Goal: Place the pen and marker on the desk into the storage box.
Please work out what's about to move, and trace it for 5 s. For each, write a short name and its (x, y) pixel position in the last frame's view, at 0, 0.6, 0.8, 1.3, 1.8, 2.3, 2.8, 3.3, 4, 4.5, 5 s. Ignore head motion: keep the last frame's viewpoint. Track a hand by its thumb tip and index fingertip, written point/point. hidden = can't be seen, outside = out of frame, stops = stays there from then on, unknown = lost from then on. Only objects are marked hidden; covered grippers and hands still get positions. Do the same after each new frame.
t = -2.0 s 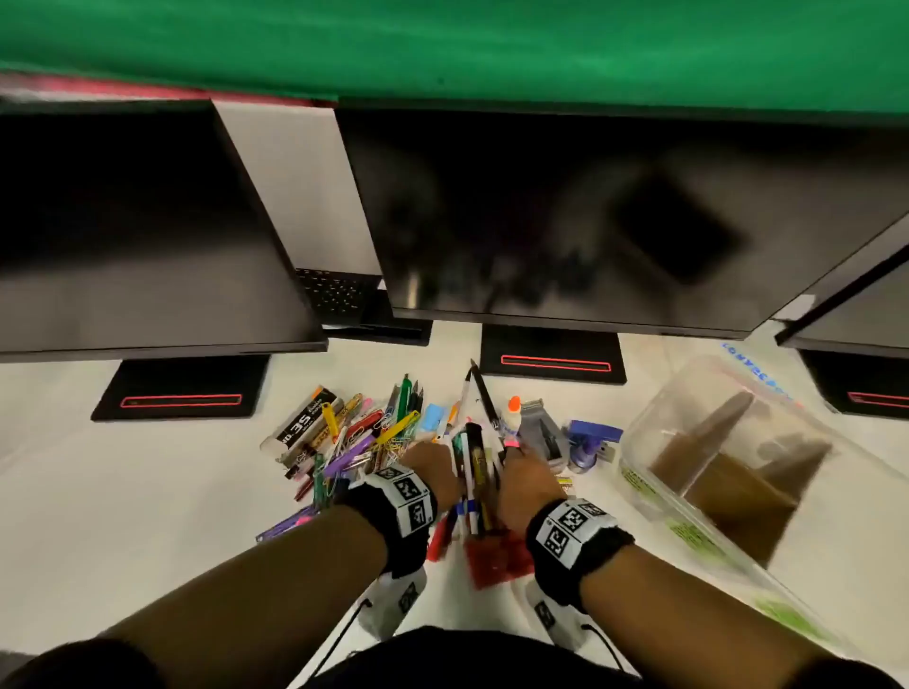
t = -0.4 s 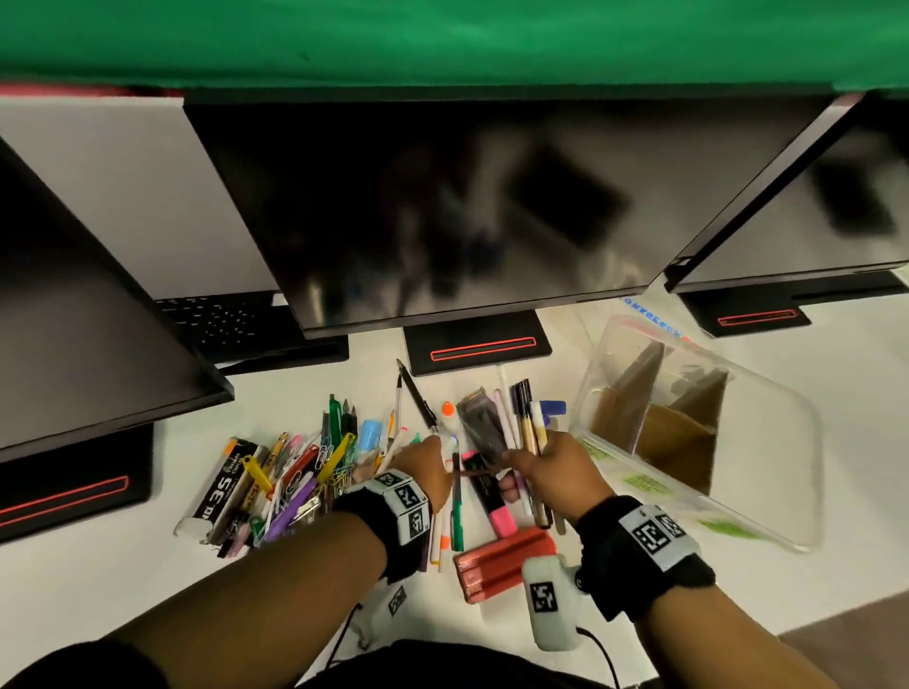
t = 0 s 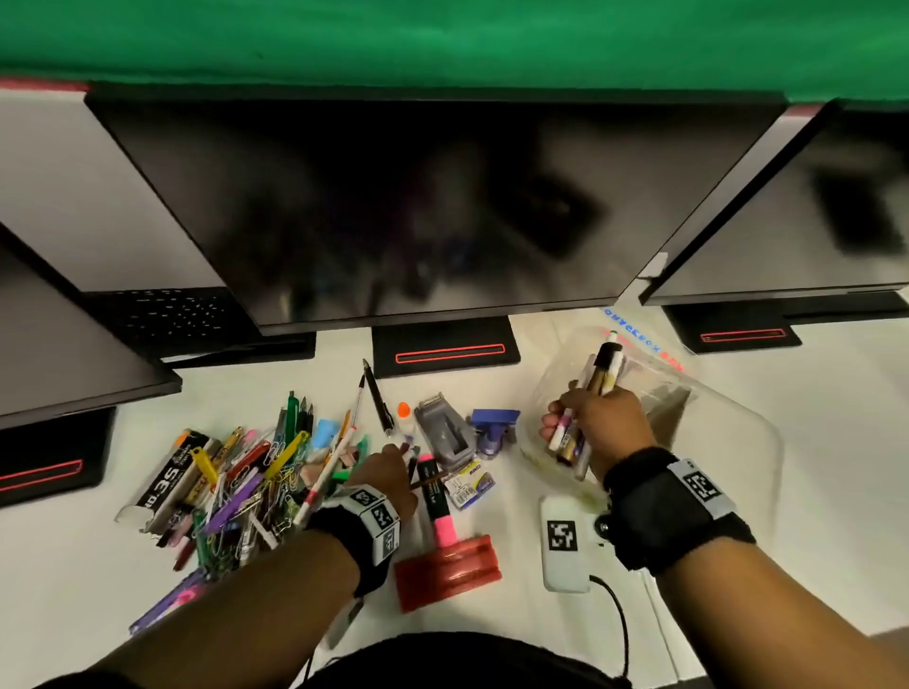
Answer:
clear plastic storage box with dividers: (660, 433) (660, 433) (659, 426) (628, 432) (627, 439) (622, 439) (628, 436) (628, 448) stops
bunch of black and white markers: (589, 395) (555, 427) (550, 428) (537, 430) stops
bunch of white, purple and green pens: (409, 462) (409, 453) (402, 446) (427, 416) (539, 368) (531, 429) (524, 418) stops
pair of orange and white pens: (335, 452) (335, 452) (335, 452) (335, 452) (335, 452) (335, 452) (335, 452) (335, 452) (349, 424) (355, 433) (355, 433)
left hand: (409, 492)/(391, 459) (414, 472)/(395, 464) (407, 464)/(389, 458) (447, 407)/(440, 418) (560, 387)/(541, 375) (553, 395)/(556, 375) (356, 413)/(362, 409) (319, 479)/(320, 467) (332, 471)/(333, 437) (338, 461)/(334, 446) (336, 458)/(331, 447)
right hand: (562, 404)/(562, 404) (541, 409)/(544, 410) (543, 431)/(537, 409) (551, 513)/(523, 472) (589, 534)/(589, 435) (596, 527)/(572, 460) (531, 511)/(509, 471) (425, 487)/(429, 456) (411, 476)/(417, 452) (387, 462)/(397, 472) (393, 486)/(370, 469)

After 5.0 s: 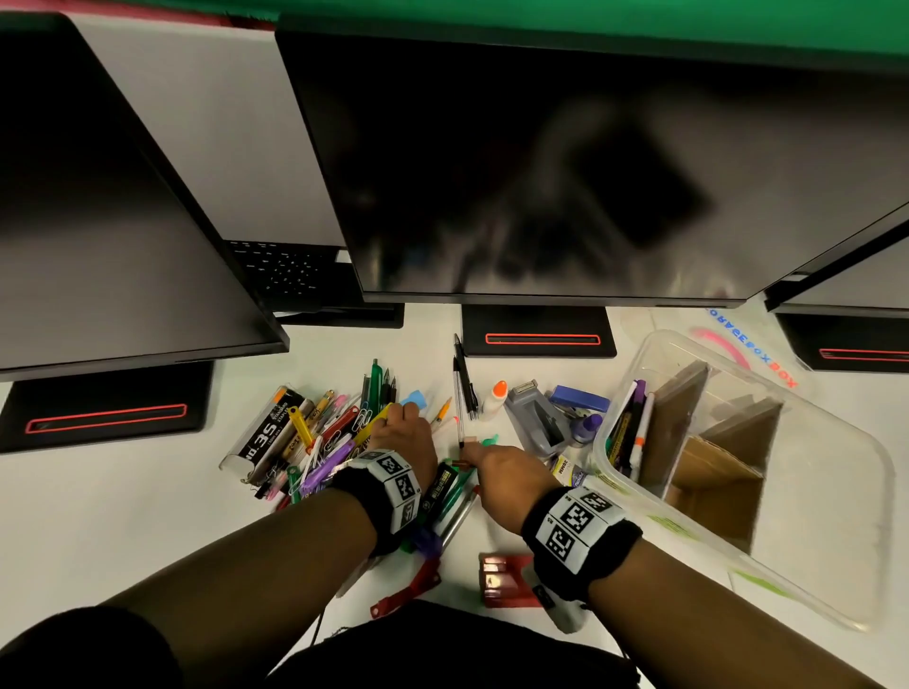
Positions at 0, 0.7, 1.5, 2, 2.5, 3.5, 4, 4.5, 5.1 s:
bunch of green highlighter and red and green pens: (447, 493) (437, 504) (453, 472) (396, 504) (449, 491) (632, 374) (715, 374) (756, 372) (629, 418)
pair of orange and white pens: (442, 412) (440, 384) (431, 405) (396, 403) (449, 376) (446, 378) (590, 405) (628, 431) (591, 377)
pink and black highlighter: hidden hidden hidden hidden hidden (648, 476) (661, 423) (656, 440) (617, 380)
left hand: (421, 434)/(414, 422) (429, 399)/(430, 399) (437, 422)/(417, 400) (389, 415)/(384, 421) (441, 387)/(434, 381) (436, 395)/(425, 392) (605, 461)/(594, 434) (641, 457)/(625, 461) (599, 396)/(585, 417)
right hand: (484, 473)/(458, 451) (478, 507)/(468, 483) (489, 486)/(502, 482) (435, 484)/(429, 470) (473, 495)/(480, 487) (622, 361)/(627, 387) (697, 356)/(684, 369) (723, 364)/(705, 365) (638, 404)/(636, 408)

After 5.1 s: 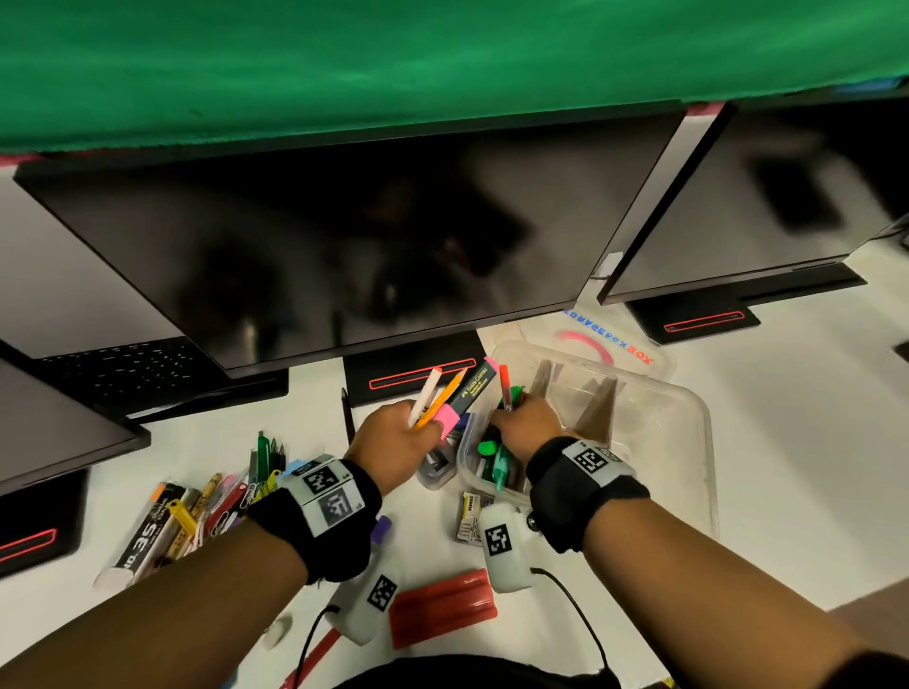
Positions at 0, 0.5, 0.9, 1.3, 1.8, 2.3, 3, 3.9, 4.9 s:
bunch of green highlighter and red and green pens: (501, 426) (494, 448) (496, 439) (497, 430) (499, 420) (499, 420) hidden hidden hidden
pair of orange and white pens: (433, 398) (463, 396) (524, 400) (523, 397) (515, 421) hidden hidden hidden hidden
pink and black highlighter: (466, 395) (490, 404) (497, 432) (503, 460) (497, 446) stops
bunch of black and green pens: (347, 415) (347, 415) (347, 415) (347, 415) (347, 415) (347, 415) (344, 438) (274, 438) (291, 434)
left hand: (443, 413)/(440, 435) (469, 411)/(456, 428) (505, 418)/(494, 414) (523, 419)/(507, 408) (403, 409)/(421, 403) (237, 504)/(246, 492) (227, 538)/(234, 510) (206, 506)/(198, 496) (252, 506)/(213, 509)
right hand: (493, 412)/(499, 415) (514, 429)/(502, 414) (538, 525)/(526, 454) (546, 517)/(529, 454) (527, 511)/(523, 464) (356, 515)/(339, 498) (331, 474)/(331, 473) (266, 448)/(293, 437) (299, 443)/(301, 436)

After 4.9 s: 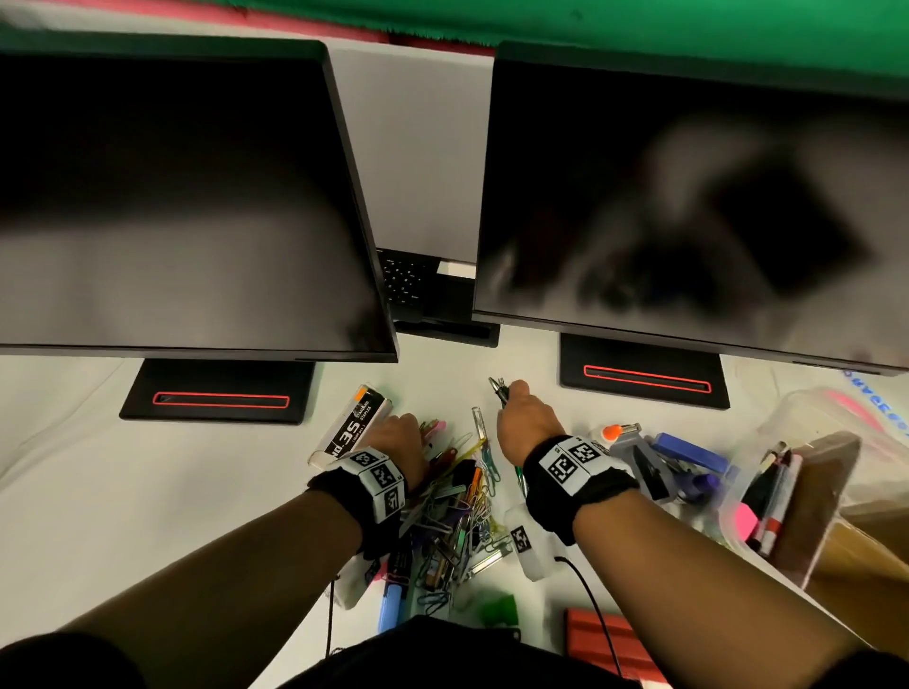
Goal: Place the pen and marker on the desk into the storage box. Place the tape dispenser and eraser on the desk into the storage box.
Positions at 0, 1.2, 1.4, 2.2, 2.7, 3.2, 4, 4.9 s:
clear plastic storage box with dividers: (831, 519) (831, 519) (831, 519) (831, 519) (853, 535) outside (864, 578) (864, 578)
bunch of black and green pens: (501, 393) (852, 452) (835, 457) (770, 479) (780, 473) (780, 473) hidden hidden
pink pen: (430, 428) (489, 381) (610, 394) (758, 445) (790, 484) (794, 469) stops
left hand: (448, 449)/(408, 433) (480, 398)/(476, 395) (610, 413)/(604, 407) (794, 472)/(779, 463) (801, 495)/(806, 425) (647, 459)/(661, 443) (383, 495)/(381, 466) (394, 483)/(385, 468)
right hand: (514, 409)/(512, 401) (863, 421)/(848, 431) (851, 429)/(836, 435) (829, 503)/(806, 478) (836, 635)/(805, 546) (798, 586)/(764, 531) (474, 493)/(444, 474) (513, 458)/(506, 460)

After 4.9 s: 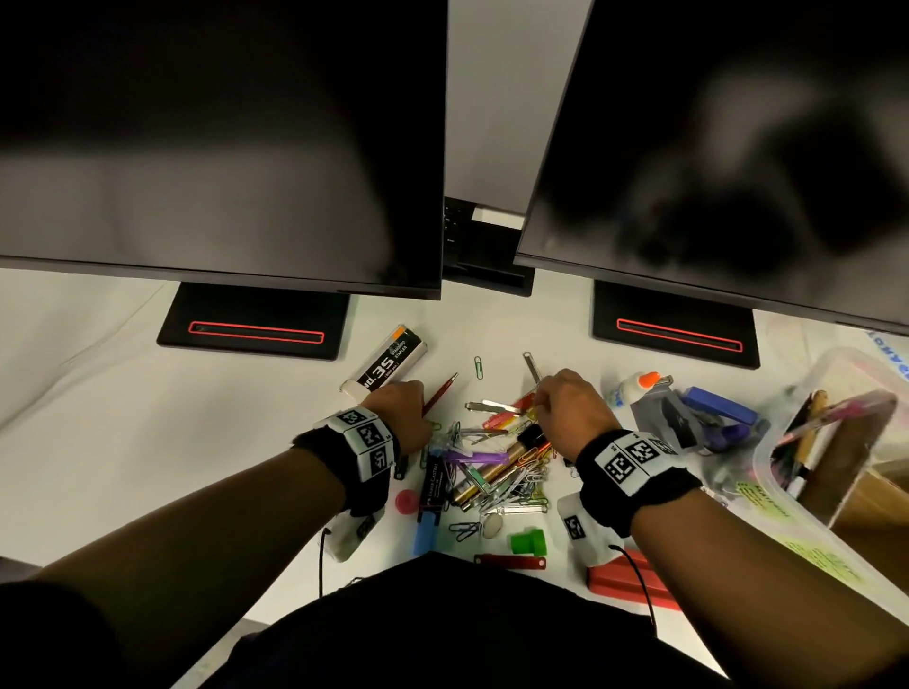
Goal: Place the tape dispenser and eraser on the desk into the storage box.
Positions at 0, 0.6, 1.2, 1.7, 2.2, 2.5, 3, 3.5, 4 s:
blue highlighter and red pen bunch: (429, 509) (429, 509) (423, 485) (480, 424) (479, 398) (457, 409) (448, 401) (450, 405) (496, 409)
gold marker and orange pen bunch: (497, 466) (497, 466) (497, 466) (497, 466) (496, 479) (505, 474) (515, 446) (513, 467) (563, 409)
red ribbed plastic case: (632, 581) (632, 581) (635, 579) (639, 578) hidden hidden hidden (698, 589) (698, 589)
left hand: (428, 420)/(418, 407) (449, 448)/(427, 448) (470, 456)/(444, 438) (493, 417)/(479, 407) (485, 393)/(479, 380) (454, 396)/(447, 390) (446, 383)/(432, 388) (459, 379)/(456, 387) (509, 380)/(506, 390)
right hand: (545, 402)/(537, 405) (494, 442)/(479, 433) (542, 451)/(519, 439) (622, 564)/(613, 529) (543, 471)/(519, 442) (548, 464)/(539, 451) (551, 476)/(543, 471) (528, 489)/(530, 479) (539, 414)/(538, 415)

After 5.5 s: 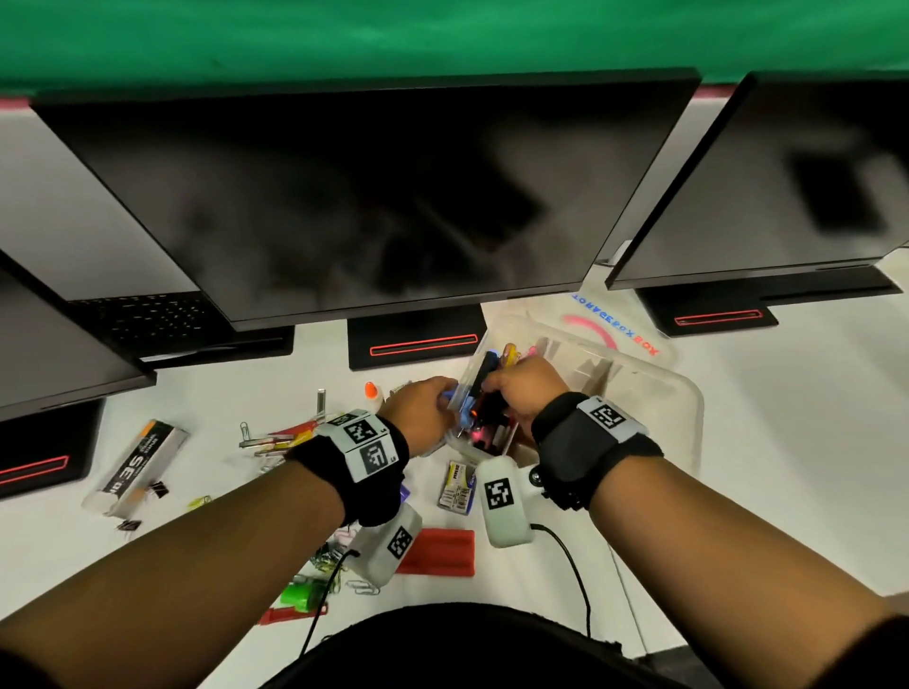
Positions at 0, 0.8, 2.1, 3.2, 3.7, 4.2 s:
grey tape dispenser: hidden (405, 402) (395, 408) (626, 417) (606, 431) hidden
large eraser in black and white sleeve: (136, 467) (136, 467) (192, 429) (485, 416) (485, 419) (494, 420)
left hand: (457, 410)/(465, 389) (310, 428)/(326, 420) (187, 459)/(174, 408) (476, 442)/(482, 396) (475, 447)/(481, 403) (489, 447)/(494, 396)
right hand: (478, 388)/(481, 389) (377, 443)/(374, 425) (373, 426)/(397, 429) (624, 418)/(635, 447) (594, 449)/(604, 457) (507, 388)/(516, 397)

